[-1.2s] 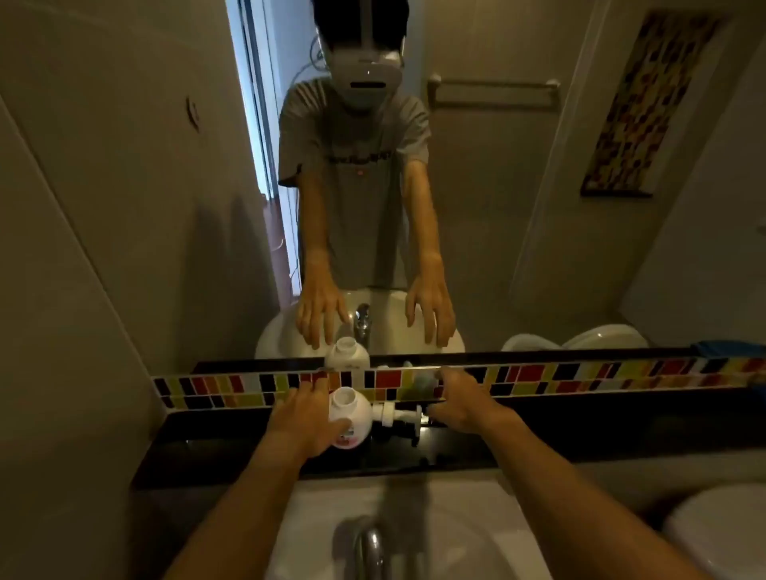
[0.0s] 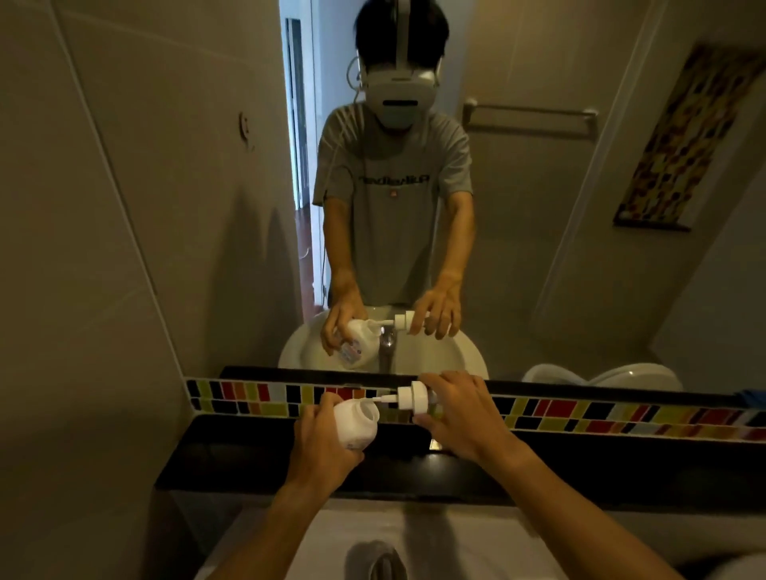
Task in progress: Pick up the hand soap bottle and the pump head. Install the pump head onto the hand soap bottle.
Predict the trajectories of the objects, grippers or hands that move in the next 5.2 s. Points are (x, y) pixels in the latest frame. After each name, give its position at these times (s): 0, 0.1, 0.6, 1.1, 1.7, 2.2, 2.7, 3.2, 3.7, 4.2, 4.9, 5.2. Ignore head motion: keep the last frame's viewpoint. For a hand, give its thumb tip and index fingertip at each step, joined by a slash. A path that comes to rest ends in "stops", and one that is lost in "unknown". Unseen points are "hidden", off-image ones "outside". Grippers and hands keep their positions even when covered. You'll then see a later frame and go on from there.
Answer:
white hand soap bottle: (354, 425) (347, 421) (340, 425) (340, 470) (357, 412) (362, 395) (368, 389) (375, 420) (377, 394) (373, 407) (382, 412) (375, 440)
white pump head: (416, 398) (421, 397) (395, 401) (387, 467) (411, 371) (415, 347) (421, 345) (445, 374) (429, 349) (416, 328) (429, 348) (435, 373)
left hand: (369, 453)/(346, 406) (363, 450)/(338, 402) (374, 475)/(353, 401) (361, 496)/(351, 432) (385, 435)/(356, 368) (389, 408)/(358, 354) (393, 403)/(362, 350) (392, 429)/(382, 380) (405, 401)/(368, 349) (387, 390)/(387, 378) (412, 411)/(377, 373) (378, 420)/(395, 413)
right hand: (414, 415)/(416, 379) (418, 414)/(419, 377) (409, 404)/(397, 367) (373, 470)/(369, 427) (388, 401)/(376, 374) (376, 362)/(378, 364) (399, 350)/(385, 357) (408, 369)/(389, 357) (400, 350)/(383, 361) (391, 343)/(372, 350) (408, 353)/(389, 367) (455, 341)/(426, 326)

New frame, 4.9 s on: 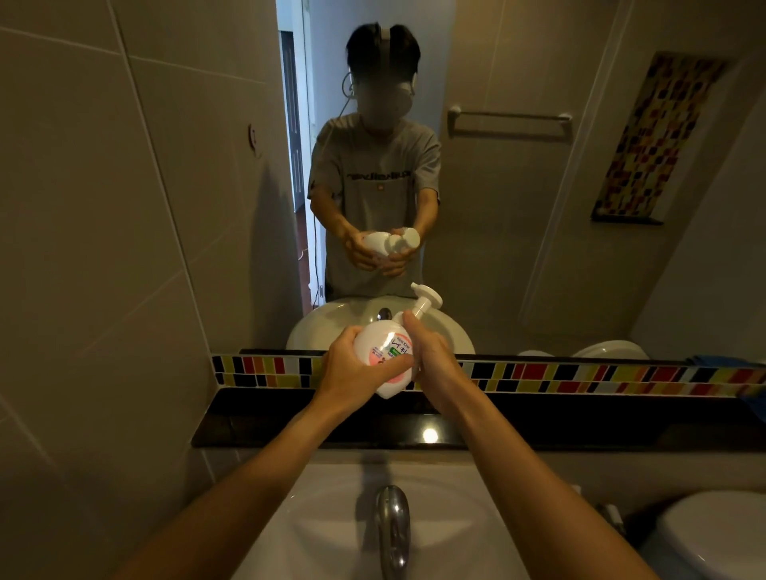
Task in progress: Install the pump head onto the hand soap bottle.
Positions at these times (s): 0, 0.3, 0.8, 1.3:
white hand soap bottle: (384, 355) (380, 370) (380, 367) (367, 367)
white pump head: (419, 306) (423, 320) (424, 336) (421, 319)
left hand: (407, 352)/(380, 329) (383, 352)/(395, 353) (402, 377)/(381, 335) (365, 344)/(382, 352)
right hand: (403, 311)/(388, 327) (438, 297)/(416, 290) (431, 305)/(427, 331) (443, 331)/(414, 294)

